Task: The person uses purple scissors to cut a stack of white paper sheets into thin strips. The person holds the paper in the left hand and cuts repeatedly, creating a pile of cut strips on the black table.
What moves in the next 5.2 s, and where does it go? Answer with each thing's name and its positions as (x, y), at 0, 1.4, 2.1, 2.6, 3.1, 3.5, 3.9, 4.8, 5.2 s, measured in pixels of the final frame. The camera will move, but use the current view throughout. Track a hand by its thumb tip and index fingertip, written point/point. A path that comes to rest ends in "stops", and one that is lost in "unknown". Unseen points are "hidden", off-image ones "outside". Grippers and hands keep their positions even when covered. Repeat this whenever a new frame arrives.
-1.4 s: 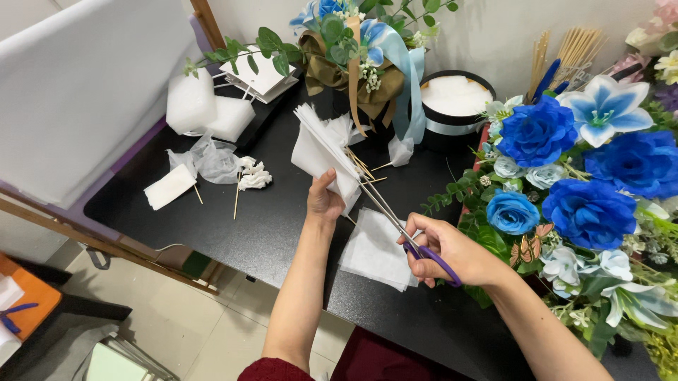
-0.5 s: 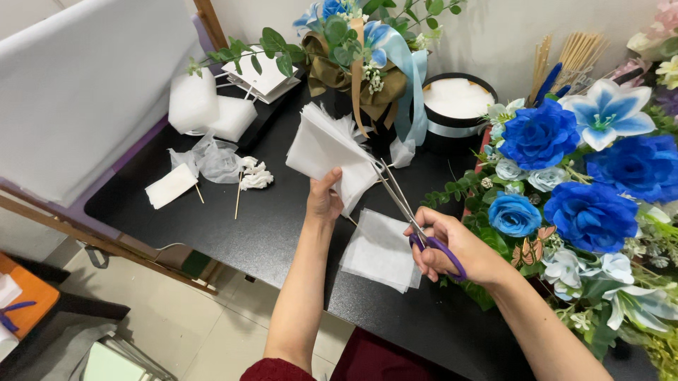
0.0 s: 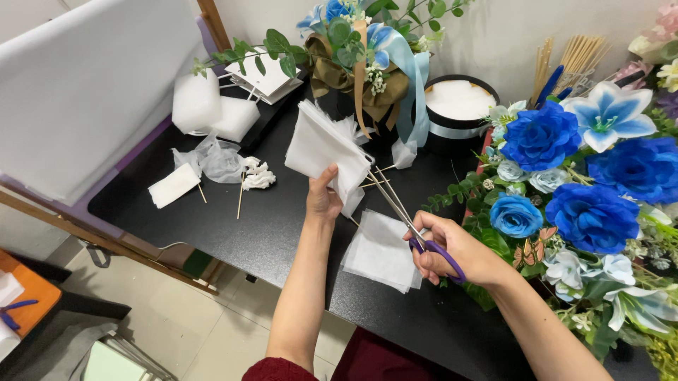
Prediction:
purple-handled scissors: (416, 233) (408, 238) (407, 239) (406, 240) (407, 238) (417, 226) (418, 225) (410, 246) (409, 247)
folded stack of white paper sheets: (326, 153) (324, 155) (326, 153) (326, 154) (325, 155) (346, 160) (342, 158) (323, 158) (323, 157)
left hand: (337, 163)/(326, 145) (331, 166)/(324, 149) (335, 164)/(327, 145) (334, 167)/(326, 148) (333, 168)/(326, 149) (354, 174)/(345, 150) (351, 173)/(341, 150) (335, 176)/(329, 154) (337, 175)/(330, 152)
right hand: (415, 261)/(410, 246) (405, 265)/(404, 249) (404, 267)/(402, 253) (402, 264)/(400, 252) (404, 261)/(401, 252) (422, 256)/(408, 241) (426, 254)/(411, 238) (424, 289)/(407, 262) (422, 291)/(406, 264)

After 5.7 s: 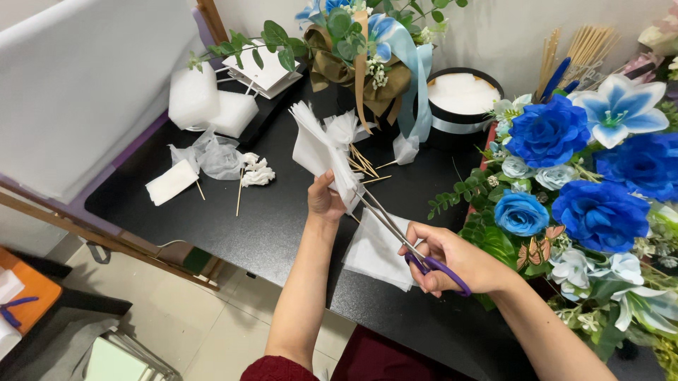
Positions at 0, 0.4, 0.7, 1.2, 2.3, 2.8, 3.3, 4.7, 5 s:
folded stack of white paper sheets: (324, 153) (324, 154) (324, 153) (326, 155) (325, 157) (329, 156) (330, 155) (341, 160) (346, 172)
left hand: (337, 171)/(330, 146) (337, 171)/(330, 147) (339, 171)/(333, 148) (338, 172)/(332, 148) (325, 174)/(337, 166) (332, 174)/(340, 175) (339, 173)/(338, 179) (348, 173)/(345, 153) (358, 190)/(355, 165)
right hand: (424, 293)/(407, 263) (426, 293)/(408, 262) (428, 295)/(408, 263) (425, 292)/(408, 261) (414, 287)/(402, 259) (418, 290)/(402, 261) (421, 293)/(401, 264) (419, 269)/(399, 249) (420, 273)/(401, 251)

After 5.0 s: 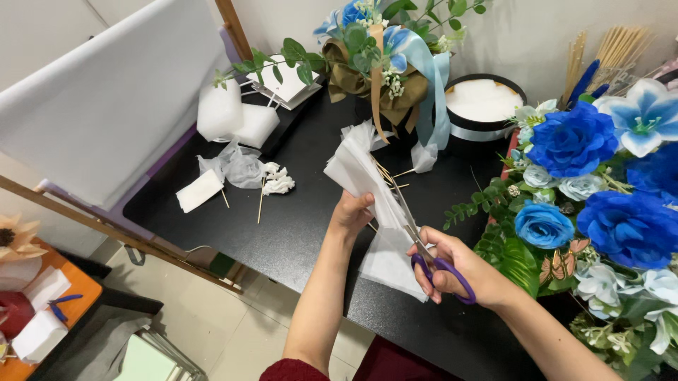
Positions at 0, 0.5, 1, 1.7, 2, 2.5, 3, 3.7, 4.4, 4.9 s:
purple-handled scissors: (422, 248) (419, 251) (419, 253) (422, 250) (423, 252) (426, 249) (426, 242) (436, 244) (433, 258) (422, 260)
folded stack of white paper sheets: (363, 180) (365, 186) (373, 193) (387, 203) (392, 207) (398, 213) (398, 217) (392, 225) (383, 217) (336, 193)
left hand: (375, 198)/(372, 173) (380, 199)/(375, 180) (384, 207)/(379, 182) (392, 216)/(390, 183) (393, 220)/(393, 187) (402, 227)/(403, 208) (413, 238)/(411, 227) (406, 231)/(403, 224) (380, 215)/(386, 210) (340, 192)/(345, 188)
right hand: (433, 283)/(415, 260) (432, 287)/(413, 259) (426, 291)/(414, 248) (433, 295)/(405, 219) (441, 294)/(404, 215) (442, 290)/(407, 213) (448, 292)/(412, 205) (460, 296)/(410, 216) (461, 312)/(405, 226) (452, 311)/(398, 226)

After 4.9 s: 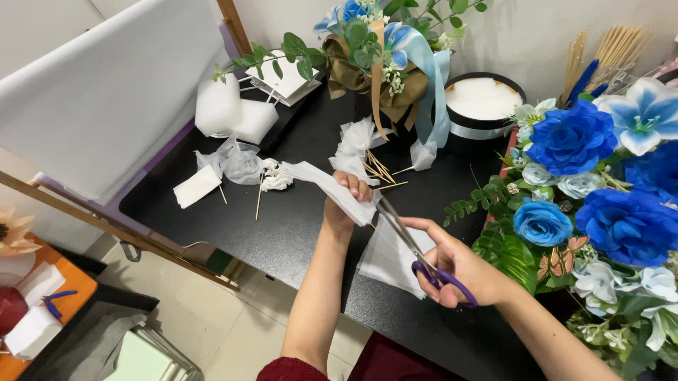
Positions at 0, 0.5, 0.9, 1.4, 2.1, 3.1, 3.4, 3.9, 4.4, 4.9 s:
purple-handled scissors: (421, 257) (417, 261) (419, 253) (499, 200) (543, 189) (527, 186) (524, 185) (635, 169) (657, 191) (570, 293)
folded stack of white paper sheets: (335, 190) (332, 183) (333, 180) (414, 195) (435, 188) (422, 218) (418, 227) (382, 246) (409, 264) (405, 268)
left hand: (339, 190)/(344, 186) (338, 187)/(343, 181) (340, 185)/(346, 179) (409, 203)/(403, 191) (411, 204)/(406, 192) (401, 227)/(389, 232) (392, 227)/(379, 240) (367, 236)/(355, 250) (387, 248)/(379, 237) (414, 307)/(415, 296)
right hand: (451, 309)/(397, 223) (437, 304)/(391, 227) (440, 295)/(397, 227) (449, 234)/(485, 177) (470, 203)/(519, 164) (462, 218)/(510, 158) (460, 220)/(497, 162) (561, 181)/(624, 140) (575, 226)/(629, 163) (552, 333)/(588, 320)

